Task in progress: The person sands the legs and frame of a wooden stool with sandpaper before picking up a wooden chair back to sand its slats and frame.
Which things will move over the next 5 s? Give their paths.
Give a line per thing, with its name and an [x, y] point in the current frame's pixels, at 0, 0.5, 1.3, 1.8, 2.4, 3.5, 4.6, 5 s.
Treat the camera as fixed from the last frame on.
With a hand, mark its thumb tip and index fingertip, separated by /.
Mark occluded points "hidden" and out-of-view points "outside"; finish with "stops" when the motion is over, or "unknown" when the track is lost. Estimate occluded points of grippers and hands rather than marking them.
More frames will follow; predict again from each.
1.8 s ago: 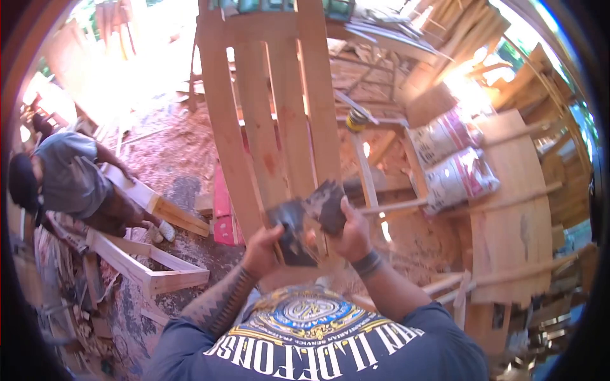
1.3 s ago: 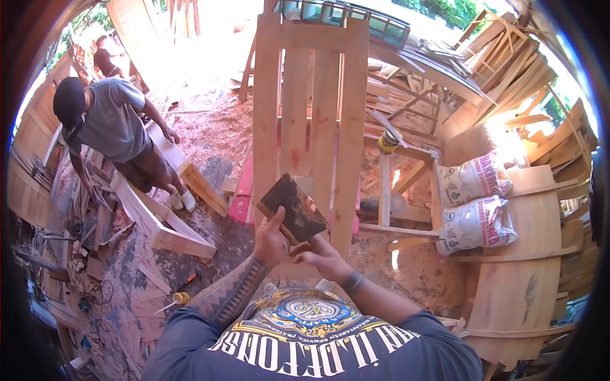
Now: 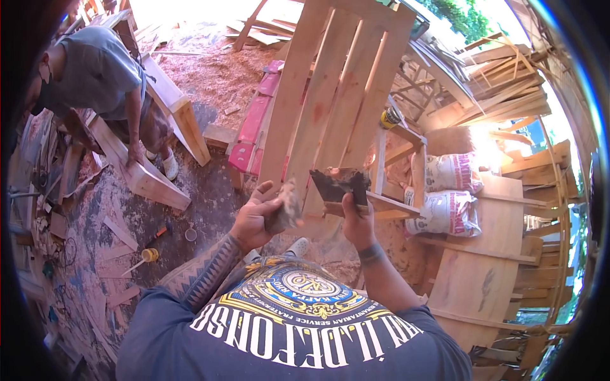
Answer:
wide dark putty scraper with wooden grip: [341, 190] [307, 200] [359, 227] [367, 207] [406, 80] [382, 57] stops
smaller dark putty scraper: [285, 210] [280, 205] [296, 117] [350, 0] [341, 20] [352, 9] [349, 23] [345, 32]
left hand: [275, 198]/[273, 183] [283, 193]/[291, 182] [295, 112]/[304, 99] [348, 1]/outside [336, 30]/[348, 17] [349, 10]/[354, 6] [342, 22]/[350, 18] [338, 31]/[347, 27]
right hand: [344, 197]/[336, 190] [307, 213]/[307, 188] [359, 226]/[361, 229] [370, 204]/[368, 210] [409, 84]/[406, 79] [385, 52]/[387, 63] [385, 50]/[385, 60] [387, 50]/[385, 57]

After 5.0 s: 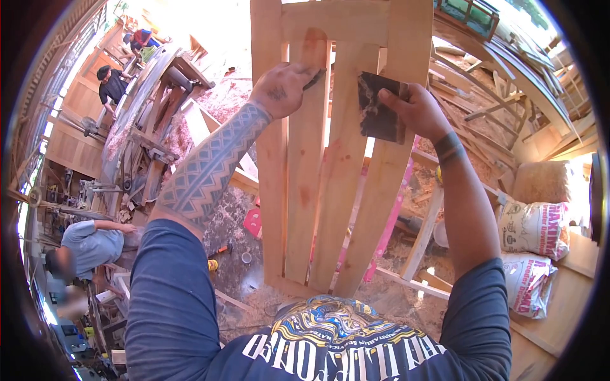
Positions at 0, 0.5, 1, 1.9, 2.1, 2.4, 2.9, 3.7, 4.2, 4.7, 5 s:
wide dark putty scraper with wooden grip: [382, 108] [382, 107] [383, 107] [381, 108] [383, 106] [383, 106] [378, 108] [378, 108] [379, 114] [379, 119] [368, 151]
smaller dark putty scraper: [312, 78] [306, 98] [306, 121] [303, 161] [301, 169] [300, 185] [294, 32] [303, 120] [303, 159] [297, 193] [302, 203]
left hand: [296, 84]/[315, 68] [297, 109]/[314, 92] [300, 134]/[314, 113] [301, 174]/[310, 155] [301, 185]/[308, 165] [301, 200]/[308, 182] [279, 39]/[298, 25] [286, 123]/[308, 112] [293, 168]/[312, 154] [294, 205]/[309, 191] [299, 216]/[312, 201]
right hand: [381, 92]/[389, 104] [383, 91]/[389, 104] [383, 89]/[387, 100] [382, 88]/[392, 101] [385, 87]/[393, 99] [386, 85]/[391, 94] [375, 89]/[384, 97] [380, 88]/[386, 99] [381, 85]/[383, 96] [381, 83]/[379, 86] [366, 121]/[365, 120]

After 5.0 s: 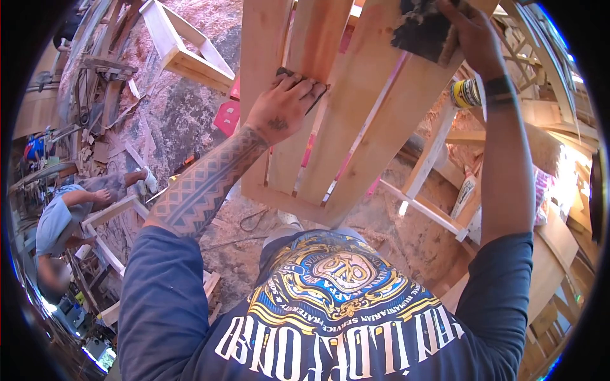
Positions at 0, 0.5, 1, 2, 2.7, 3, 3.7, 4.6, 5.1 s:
wide dark putty scraper with wooden grip: [426, 30] [406, 74] [411, 60] [406, 72] [402, 74] [406, 67] [402, 75] [405, 57] [403, 56]
smaller dark putty scraper: [306, 86] [311, 122] [302, 154] [309, 120] [298, 159] [296, 157] [293, 154] [344, 33] outside
left hand: [301, 103]/[322, 84] [312, 143]/[326, 125] [303, 178]/[314, 161] [310, 140]/[320, 124] [300, 177]/[310, 161] [292, 169]/[301, 157] [297, 170]/[306, 156] [336, 42]/[340, 35] [296, 168]/[303, 157]
right hand: outside [426, 42]/[417, 39] [423, 42]/[425, 53] [420, 43]/[412, 46] [420, 35]/[414, 43] [420, 34]/[413, 34] [418, 34]/[412, 36] [413, 39]/[414, 55] [411, 36]/[416, 47]

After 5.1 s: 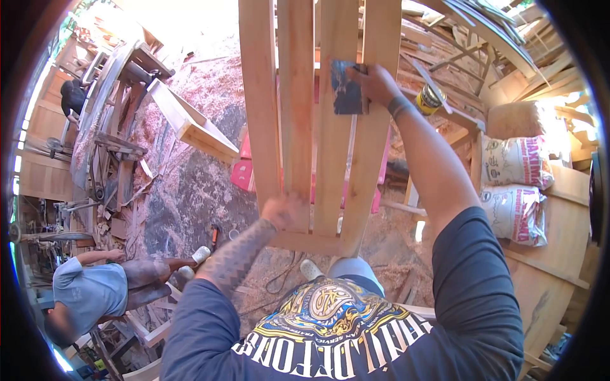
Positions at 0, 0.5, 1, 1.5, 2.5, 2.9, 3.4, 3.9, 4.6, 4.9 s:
wide dark putty scraper with wooden grip: [349, 88] [349, 91] [348, 91] [342, 173] [337, 181] [329, 194] [335, 206] [341, 214] stops
smaller dark putty scraper: [301, 29] outside [274, 146] [270, 273] [338, 160] [382, 96] outside outside outside outside
left hand: [298, 208]/[302, 198] outside [297, 139]/[301, 130] [276, 274]/[278, 269] [321, 190]/[321, 180] [316, 207]/[311, 203] [324, 204]/[317, 198] [330, 212]/[324, 207] [335, 212]/[331, 207] [334, 212]/[330, 207]
right hand: [347, 70]/[357, 77] [346, 75]/[356, 84] [346, 75]/[358, 86] [349, 157]/[349, 163] [359, 207]/[344, 186] [391, 85]/[384, 78] outside outside outside outside

